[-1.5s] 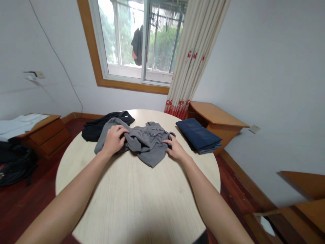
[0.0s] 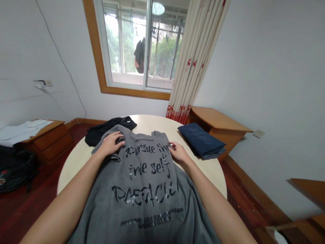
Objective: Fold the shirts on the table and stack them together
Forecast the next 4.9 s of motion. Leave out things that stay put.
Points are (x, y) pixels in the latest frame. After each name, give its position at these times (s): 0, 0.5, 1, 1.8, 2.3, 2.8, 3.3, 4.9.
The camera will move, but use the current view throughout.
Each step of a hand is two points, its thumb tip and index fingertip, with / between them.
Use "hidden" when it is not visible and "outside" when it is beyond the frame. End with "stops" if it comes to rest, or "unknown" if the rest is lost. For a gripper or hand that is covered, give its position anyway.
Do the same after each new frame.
gray printed T-shirt: (146, 186) (147, 186) (147, 186) (147, 187) (146, 189) (146, 190) (147, 190) (143, 167)
left hand: (126, 142)/(124, 137) (111, 144)/(99, 135) (100, 141)/(100, 133) (139, 155)/(141, 148) (132, 145)/(130, 144) (130, 147)/(128, 141) (122, 140)/(123, 140) (128, 108)/(126, 108)
right hand: (168, 149)/(167, 144) (186, 143)/(182, 139) (176, 145)/(177, 145) (180, 148)/(182, 142) (172, 145)/(175, 150) (173, 154)/(172, 151) (190, 143)/(186, 142) (196, 114)/(196, 116)

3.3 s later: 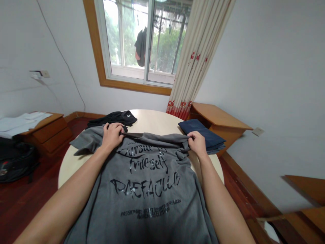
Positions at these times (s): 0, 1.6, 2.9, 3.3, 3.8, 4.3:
gray printed T-shirt: (146, 183) (143, 161) hidden (154, 150) (151, 155) (151, 156)
left hand: (122, 134)/(123, 134) (129, 102)/(126, 102) unknown
right hand: (191, 138)/(187, 138) (198, 109)/(198, 112) unknown

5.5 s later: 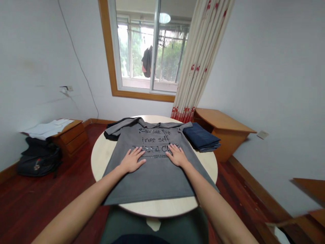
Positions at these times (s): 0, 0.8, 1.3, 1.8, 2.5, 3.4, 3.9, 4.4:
left hand: (146, 161)/(145, 152) (138, 145)/(133, 146) (150, 144)/(150, 140) (150, 143)/(150, 140) (161, 208)/(163, 193) (146, 148)/(146, 144) (140, 131)/(139, 131) (142, 123)/(141, 123)
right hand: (167, 153)/(168, 147) (177, 137)/(180, 139) (187, 124)/(188, 126) unknown

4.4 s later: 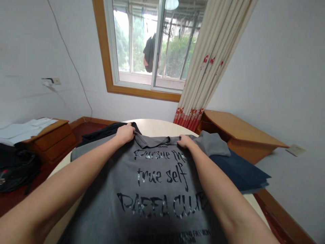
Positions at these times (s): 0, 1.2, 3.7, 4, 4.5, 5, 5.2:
gray printed T-shirt: (155, 193) (158, 188) (156, 208) (155, 206) (153, 198) (157, 202) (157, 201)
right hand: (178, 142)/(179, 137) (181, 129)/(181, 130) (149, 173)/(147, 167) stops

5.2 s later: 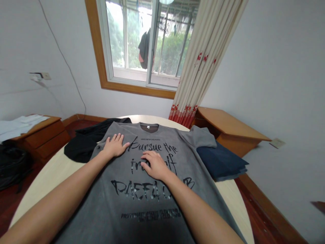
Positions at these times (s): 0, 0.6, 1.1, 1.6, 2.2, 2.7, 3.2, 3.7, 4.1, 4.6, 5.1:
left hand: (129, 142)/(123, 135) (137, 147)/(136, 140) (135, 144)/(136, 141) (135, 144)/(136, 141) (134, 143)/(136, 143) (163, 130)/(162, 132) (164, 134)/(162, 131) (180, 132)/(182, 127) (176, 132)/(177, 132) (174, 131)/(176, 131) (184, 123)/(185, 124)
right hand: (142, 163)/(140, 159) (200, 134)/(205, 132) (200, 134)/(203, 129) (174, 151)/(173, 147) (172, 146)/(173, 145) (171, 148)/(174, 148) (174, 146)/(176, 146) (169, 148)/(174, 147) (178, 144)/(178, 145) (183, 148)/(184, 148) (194, 145)/(195, 146)

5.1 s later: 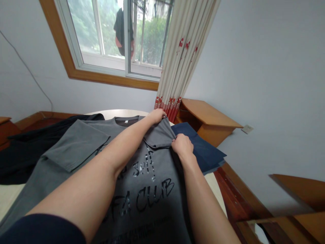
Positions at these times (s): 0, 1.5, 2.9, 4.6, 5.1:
gray printed T-shirt: (129, 192) (119, 208) (112, 229) outside (112, 218)
left hand: (164, 117)/(166, 117) (101, 191)/(103, 171) (60, 215)/(75, 191) unknown
right hand: (175, 141)/(175, 141) (146, 149)/(150, 142) (167, 190)/(164, 182) outside (163, 154)/(165, 145)

